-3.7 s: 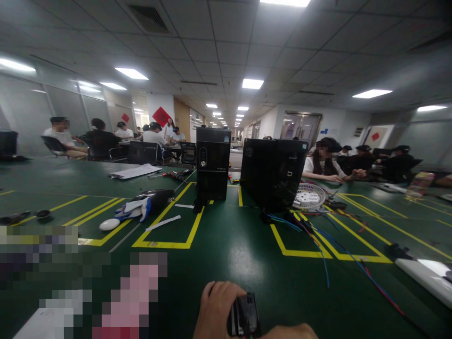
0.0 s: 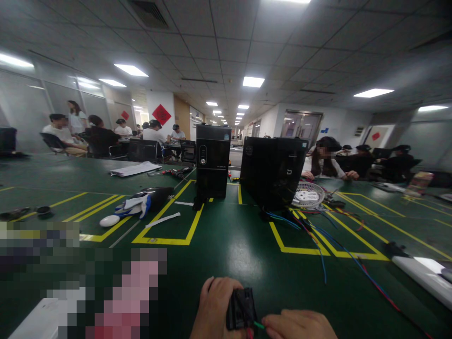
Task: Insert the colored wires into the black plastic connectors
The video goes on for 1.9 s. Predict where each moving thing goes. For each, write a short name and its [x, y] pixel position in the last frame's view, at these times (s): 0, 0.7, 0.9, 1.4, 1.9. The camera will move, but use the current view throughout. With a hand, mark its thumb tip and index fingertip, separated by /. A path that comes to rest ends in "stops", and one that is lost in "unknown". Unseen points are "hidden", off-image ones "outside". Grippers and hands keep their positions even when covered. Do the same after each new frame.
left hand: [247, 335]/[244, 299] [245, 332]/[244, 298] [244, 331]/[245, 300] [242, 330]/[245, 301] [240, 328]/[245, 300]

